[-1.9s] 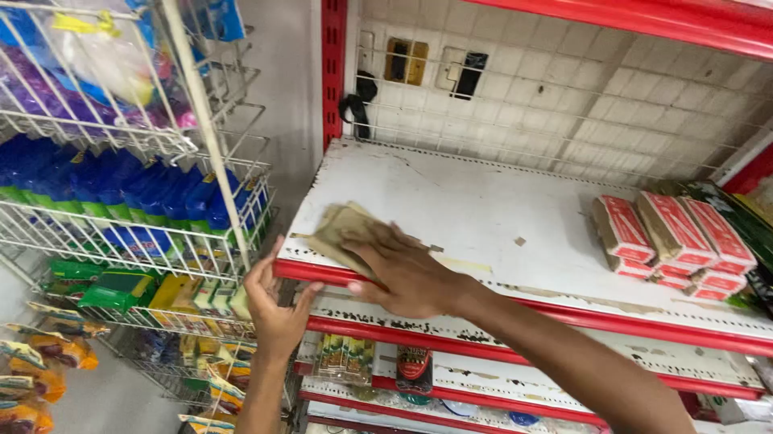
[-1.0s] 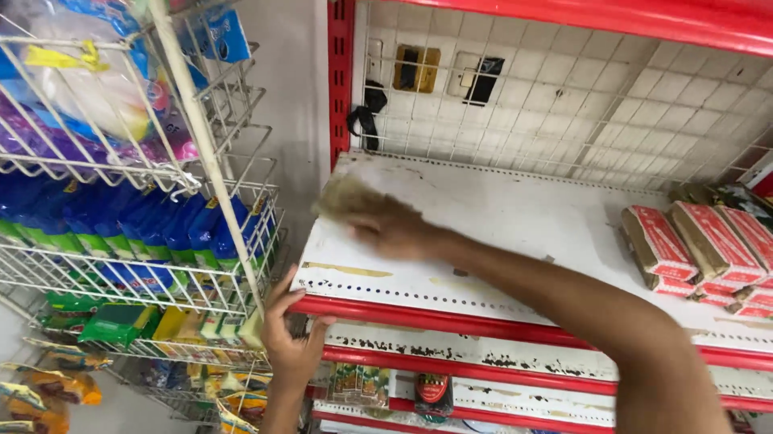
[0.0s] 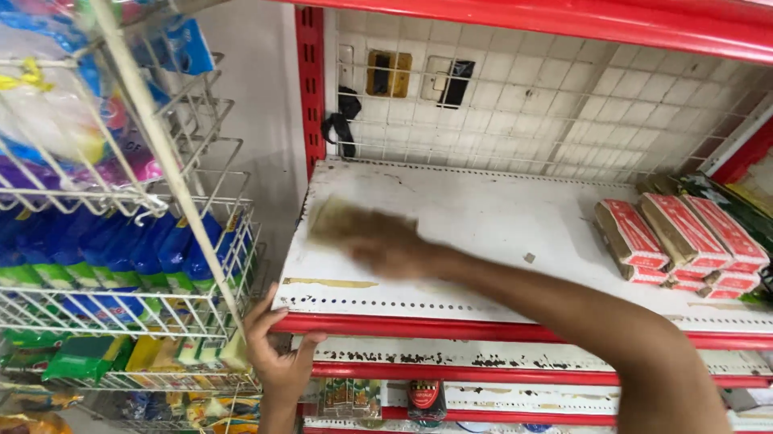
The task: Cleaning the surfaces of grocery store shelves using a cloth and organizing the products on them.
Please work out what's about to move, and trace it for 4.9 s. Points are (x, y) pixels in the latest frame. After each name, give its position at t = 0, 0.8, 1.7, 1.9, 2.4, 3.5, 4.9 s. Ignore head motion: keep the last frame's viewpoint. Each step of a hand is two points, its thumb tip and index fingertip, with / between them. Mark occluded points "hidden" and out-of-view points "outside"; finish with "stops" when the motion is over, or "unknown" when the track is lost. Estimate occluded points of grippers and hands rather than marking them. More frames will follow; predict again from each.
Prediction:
folded khaki cleaning cloth: (345, 224) (357, 201) (307, 276) (351, 295) (322, 307) (630, 342) outside
left hand: (326, 330)/(279, 313) (327, 329)/(280, 310) (315, 331)/(234, 306) (316, 332)/(276, 295) (307, 309)/(283, 298) (281, 315)/(279, 310) unknown
right hand: (353, 249)/(310, 233) (360, 217)/(322, 205) (318, 310)/(280, 293) (368, 330)/(333, 315) (316, 341)/(326, 348) (625, 365)/(618, 349) outside

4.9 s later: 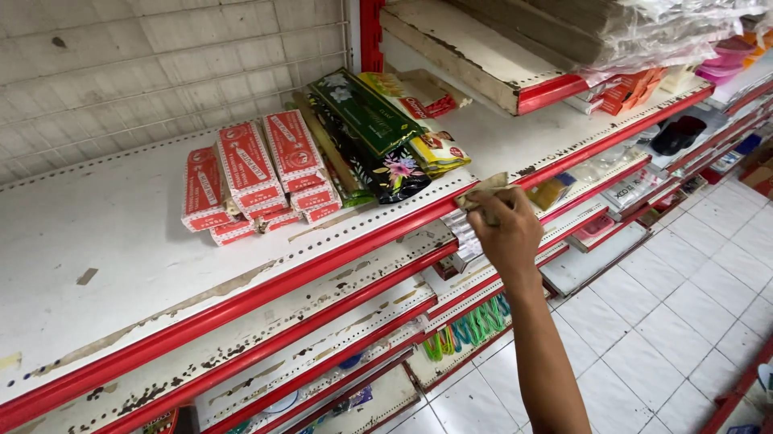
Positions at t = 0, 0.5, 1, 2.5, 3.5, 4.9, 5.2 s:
folded khaki cleaning cloth: (486, 193) (453, 212) (189, 346) outside outside outside outside
right hand: (474, 209)/(470, 199) (443, 227)/(437, 215) (191, 363)/(162, 350) outside outside outside outside

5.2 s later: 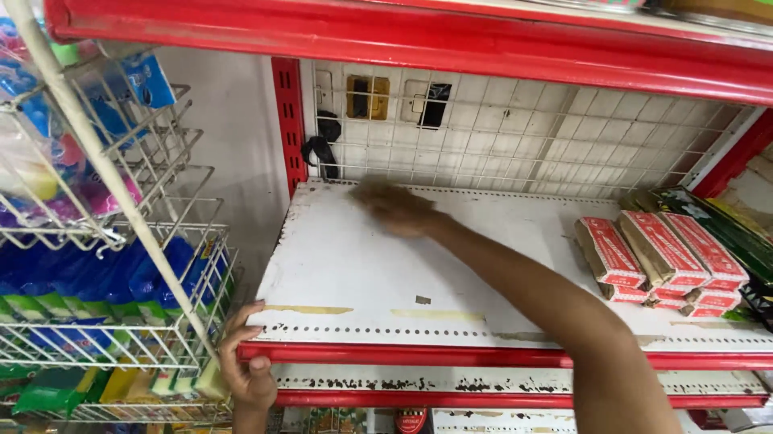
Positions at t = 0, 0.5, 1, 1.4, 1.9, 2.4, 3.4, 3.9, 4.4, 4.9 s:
folded khaki cleaning cloth: (380, 197) (502, 204) (468, 292) (511, 233) (579, 305) (410, 298) (321, 258) (410, 205) (546, 211) (538, 250)
left hand: (261, 360)/(259, 333) (262, 359)/(256, 333) (264, 359)/(256, 334) (261, 358)/(251, 331) (260, 358)/(249, 330) (270, 349)/(268, 333) (369, 277)/(335, 242) (454, 219)/(421, 202) (567, 228)/(556, 226) (568, 285)/(560, 269)
right hand: (369, 209)/(349, 195) (479, 211)/(469, 192) (472, 327)/(446, 292) (503, 260)/(494, 232) (581, 335)/(573, 309) (373, 336)/(374, 286) (615, 345)/(604, 333) (610, 352)/(601, 339) (617, 357)/(608, 338) (614, 365)/(600, 336)

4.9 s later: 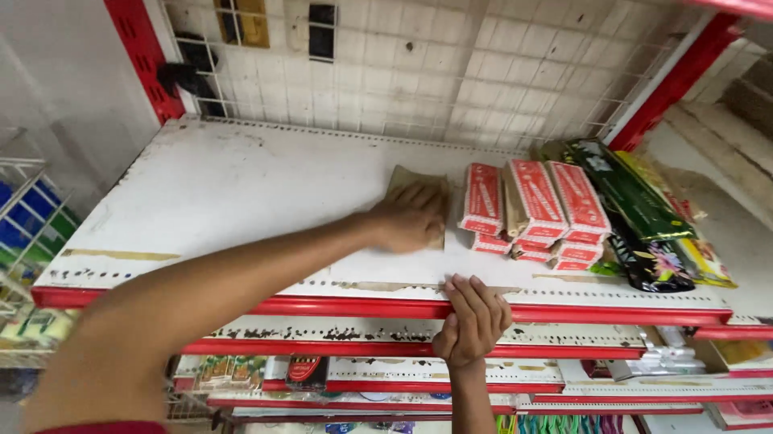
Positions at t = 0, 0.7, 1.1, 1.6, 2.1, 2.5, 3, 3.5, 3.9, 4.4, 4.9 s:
folded khaki cleaning cloth: (418, 199) (435, 163) (420, 169) (399, 250) (413, 151) (375, 204) (384, 200) (374, 152) (313, 216) (333, 182) (328, 160)
left hand: (440, 234)/(442, 219) (455, 194)/(452, 171) (438, 200)/(436, 187) (415, 297)/(425, 247) (426, 178)/(430, 165) (396, 238)/(406, 202) (397, 228)/(405, 194) (395, 173)/(396, 150) (337, 246)/(348, 200) (363, 181)/(349, 191) (351, 175)/(345, 146)
right hand: (454, 313)/(447, 285) (464, 318)/(451, 300) (464, 324)/(451, 302) (480, 329)/(455, 310) (482, 321)/(458, 305) (476, 330)/(451, 313) (483, 328)/(462, 310) (474, 324)/(457, 311) (467, 327)/(456, 311) (471, 322)/(458, 305) (465, 318)/(454, 302)

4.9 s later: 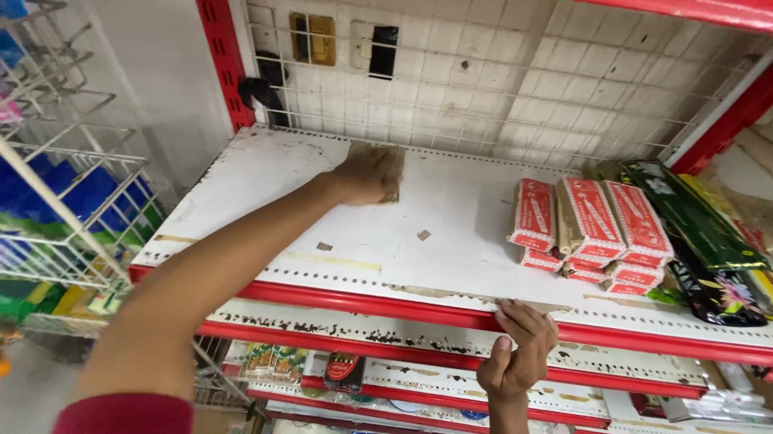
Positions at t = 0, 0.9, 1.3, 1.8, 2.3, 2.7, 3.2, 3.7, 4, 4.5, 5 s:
folded khaki cleaning cloth: (377, 168) (359, 155) (277, 143) (292, 196) (273, 228) (155, 232) (124, 244) (201, 162) (185, 207) (239, 148) (173, 206)
left hand: (398, 182)/(394, 155) (378, 169)/(380, 150) (302, 165)/(300, 149) (311, 216)/(308, 214) (187, 274)/(154, 217) (188, 281)/(138, 229) (200, 277)/(177, 237) (180, 274)/(164, 232) (182, 279)/(169, 235) (182, 284)/(167, 236) (177, 285)/(162, 240)
right hand: (506, 332)/(495, 315) (506, 330)/(497, 317) (510, 335)/(504, 320) (510, 326)/(502, 315) (264, 287)/(270, 233) (144, 291)/(153, 242) (135, 294)/(119, 256) (172, 200)/(193, 180) (168, 265)/(189, 237) (220, 175)/(220, 155) (157, 246)/(172, 233)

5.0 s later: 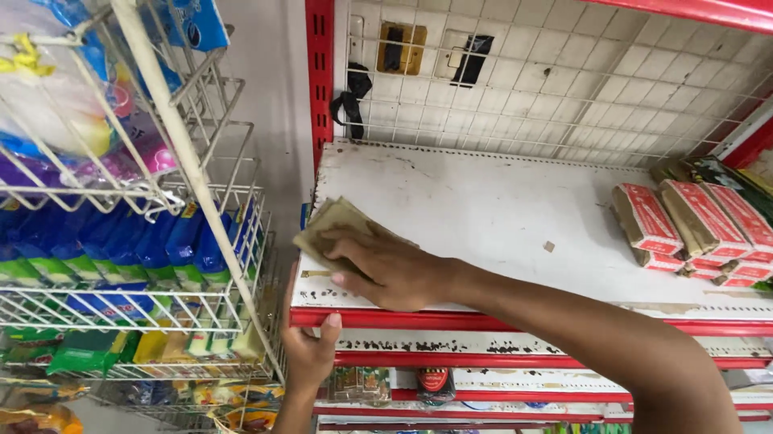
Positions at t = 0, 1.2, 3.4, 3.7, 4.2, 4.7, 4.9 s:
folded khaki cleaning cloth: (341, 234) (390, 180) (506, 232) (436, 249) (376, 228) (439, 260) (409, 259)
right hand: (340, 279)/(335, 261) (382, 206)/(350, 186) (500, 261)/(478, 233) (432, 293)/(403, 254) (370, 266)/(348, 233) (447, 313)/(415, 268) (420, 318)/(386, 272)

